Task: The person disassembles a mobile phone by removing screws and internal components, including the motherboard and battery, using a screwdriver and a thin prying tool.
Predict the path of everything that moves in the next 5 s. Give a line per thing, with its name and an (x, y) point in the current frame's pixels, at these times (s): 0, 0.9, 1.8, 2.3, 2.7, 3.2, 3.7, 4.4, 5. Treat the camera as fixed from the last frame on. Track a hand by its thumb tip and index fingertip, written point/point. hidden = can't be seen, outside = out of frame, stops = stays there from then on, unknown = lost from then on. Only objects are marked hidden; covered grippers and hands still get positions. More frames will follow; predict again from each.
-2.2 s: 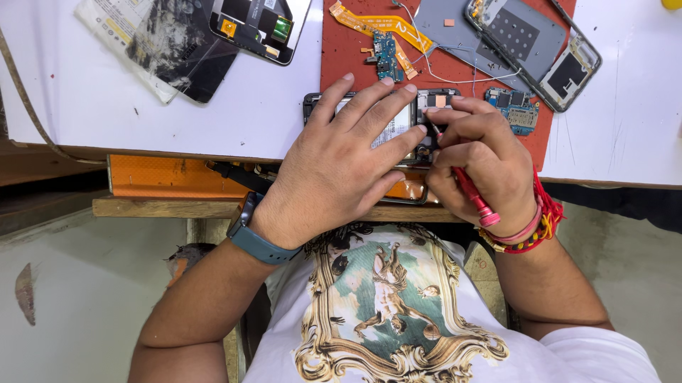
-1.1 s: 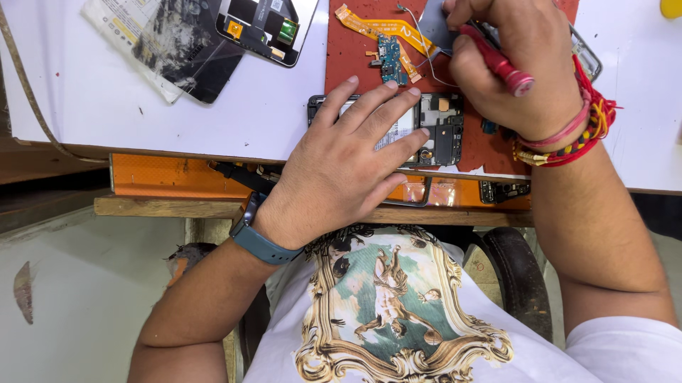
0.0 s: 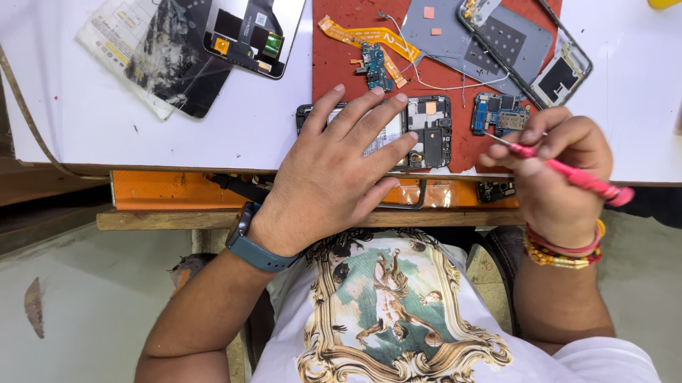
red precision screwdriver: (565, 170) (513, 166) (505, 175) (519, 171) (478, 229) (430, 201) (432, 217) (454, 230) (526, 182)
left hand: (391, 184)/(411, 140) (398, 177)/(415, 155) (401, 176)/(408, 168) (400, 177)/(407, 168) (399, 180)/(405, 165) (394, 177)/(405, 160) (391, 176)/(402, 161) (390, 177)/(399, 174) (395, 180)/(404, 172)
right hand: (534, 153)/(545, 153) (488, 165)/(512, 159) (478, 174)/(502, 168) (495, 171)/(512, 160) (451, 221)/(446, 215) (448, 211)/(438, 190) (444, 226)/(439, 213) (458, 241)/(455, 229) (546, 166)/(508, 175)

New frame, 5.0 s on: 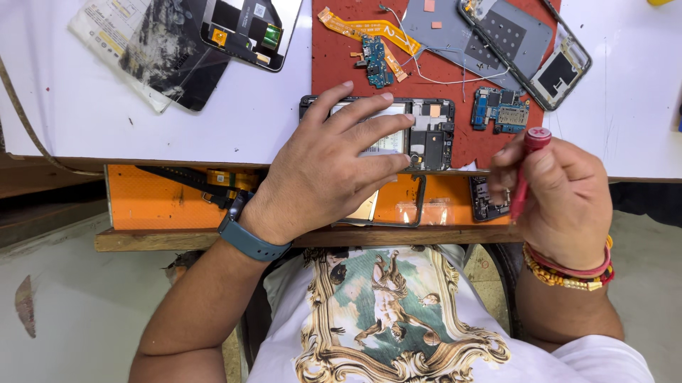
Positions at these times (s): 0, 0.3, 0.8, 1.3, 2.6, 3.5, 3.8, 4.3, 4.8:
red precision screwdriver: (525, 176) (520, 171) (520, 148) (515, 140) (501, 137) (497, 127) (491, 130) (492, 136) (481, 141)
opened phone chassis with white battery: (379, 133) (379, 133) (379, 133) (391, 138) (398, 144) (392, 145) (387, 139) (391, 132) (392, 134)
left hand: (395, 174)/(404, 166) (391, 178)/(404, 151) (386, 180)/(383, 98) (377, 150)/(413, 121) (384, 158)/(417, 142) (390, 189)/(410, 120) (388, 185)/(403, 114) (390, 169)/(413, 110) (386, 147)/(419, 114)
right hand: (545, 158)/(507, 169) (566, 146)/(516, 159) (526, 156)/(516, 143) (493, 148)/(510, 135) (468, 154)/(480, 139) (472, 152)/(482, 128) (480, 149)/(493, 108) (470, 151)/(486, 119) (459, 151)/(506, 115)

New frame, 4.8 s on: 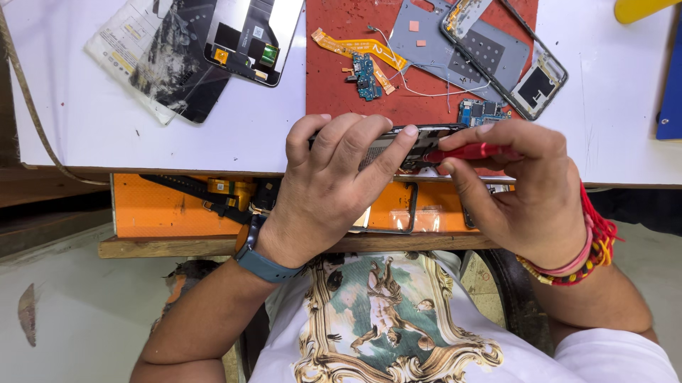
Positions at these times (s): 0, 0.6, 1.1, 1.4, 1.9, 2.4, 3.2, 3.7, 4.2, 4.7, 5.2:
red precision screwdriver: (469, 153) (462, 141) (470, 161) (501, 198) (427, 234) (428, 227) (452, 224) (452, 224) (452, 224) (452, 224) hidden
opened phone chassis with white battery: (386, 147) (383, 150) (379, 144) (372, 149) (372, 152) (369, 153) (376, 150) (375, 155) (373, 157) (357, 165) (332, 186)
thin light-blue prying tool: hidden hidden hidden hidden hidden hidden hidden hidden (491, 174) (418, 212) (384, 229)
left hand: (381, 160)/(411, 128) (376, 161)/(407, 135) (385, 188)/(400, 124) (387, 195)/(388, 123) (388, 195)/(383, 130) (386, 197)/(381, 134) (353, 198)/(345, 116) (347, 181)/(345, 110) (331, 153)/(316, 100) (332, 158)/(311, 154) (375, 256)/(311, 175)
right hand: (451, 163)/(492, 128) (437, 154)/(478, 114) (444, 172)/(491, 140) (474, 205)/(534, 150) (447, 247)/(424, 221) (439, 240)/(433, 222) outside outside (509, 184)/(535, 167) (427, 225)/(447, 217) (405, 240)/(419, 228)

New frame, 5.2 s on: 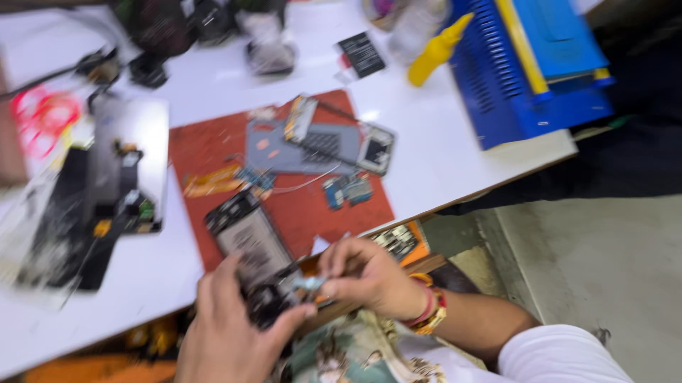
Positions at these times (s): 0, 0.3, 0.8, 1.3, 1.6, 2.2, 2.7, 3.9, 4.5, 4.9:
opened phone chassis with white battery: (254, 255) (252, 256) (321, 198) (308, 218) (294, 222) (281, 228) stops
thin light-blue prying tool: (307, 284) (295, 285) (375, 243) (344, 268) (331, 269) (307, 272) (311, 267) stops
left hand: (305, 311)/(232, 249) (300, 316)/(222, 240) (320, 277)/(290, 172) (293, 299)/(285, 186) (269, 275)/(272, 188) (266, 276)/(256, 195) (269, 271)/(254, 194) (280, 290)/(256, 196) (279, 284)/(256, 196) (280, 281)/(256, 196)
right hand: (327, 290)/(339, 276) (320, 292)/(327, 275) (371, 255)/(380, 242) (354, 280)/(349, 264) (341, 279)/(337, 265) (325, 283)/(316, 272) (329, 279)/(320, 268) stops

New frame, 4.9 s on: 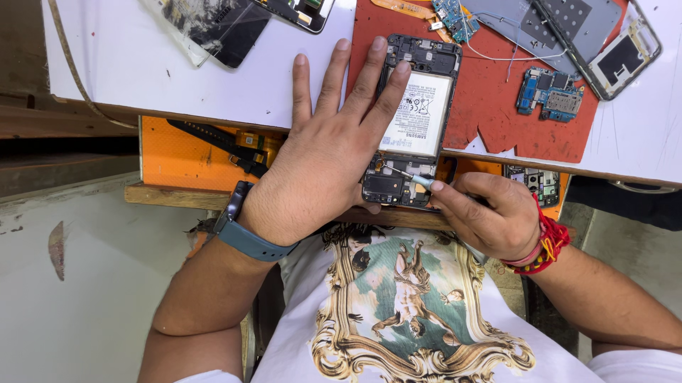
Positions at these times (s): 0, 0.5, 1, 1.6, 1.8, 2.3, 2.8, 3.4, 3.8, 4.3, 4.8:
opened phone chassis with white battery: (411, 121) (409, 125) (409, 123) (409, 121) (409, 120) (410, 122) (411, 120) (421, 116) (426, 119) (435, 112) (433, 112)
thin light-blue prying tool: (424, 182) (417, 184) (421, 183) (421, 181) (422, 181) (425, 182) (429, 179) (495, 239) (500, 277) (466, 244) (463, 199)
left hand: (379, 185)/(403, 67) (377, 212)/(402, 69) (374, 212)/(399, 69) (375, 211)/(401, 65) (376, 210)/(401, 65) (385, 197)/(402, 66) (378, 205)/(402, 64) (391, 181)/(404, 69) (396, 182)/(448, 82) (409, 177)/(421, 67) (429, 174)/(426, 69)
right hand: (436, 203)/(437, 187) (432, 209)/(430, 183) (434, 198)/(427, 177) (439, 196)/(431, 178) (441, 194)/(431, 178) (445, 193)/(432, 178) (451, 186)/(436, 175) (509, 251)/(489, 214) (485, 227)/(467, 232) (474, 209)/(460, 198) (452, 180)/(460, 150)

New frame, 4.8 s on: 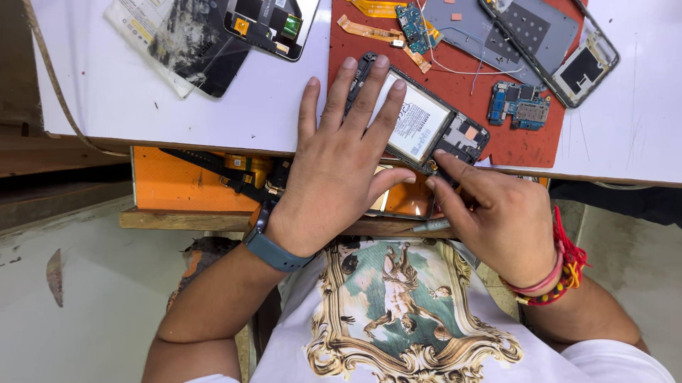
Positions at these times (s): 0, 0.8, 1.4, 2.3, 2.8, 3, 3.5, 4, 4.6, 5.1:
tiny round phone component: (432, 166) (428, 169) (429, 170) (443, 158) (443, 154) (442, 156) (449, 158) (475, 159) (469, 218) (480, 230)
left hand: (412, 180)/(401, 82) (406, 180)/(400, 85) (407, 180)/(397, 84) (411, 174)/(396, 89) (412, 172)/(393, 87) (410, 173)/(393, 87) (409, 174)/(391, 88) (405, 172)/(395, 89) (460, 236)/(468, 216) (469, 241)/(475, 229)
right hand: (433, 185)/(439, 156) (429, 179)/(437, 167) (429, 182)/(437, 166) (443, 168)/(452, 149) (443, 164)/(454, 149) (442, 165)/(452, 155) (451, 170)/(462, 149) (477, 167)/(483, 157) (470, 212)/(491, 212) (472, 217)/(501, 224)

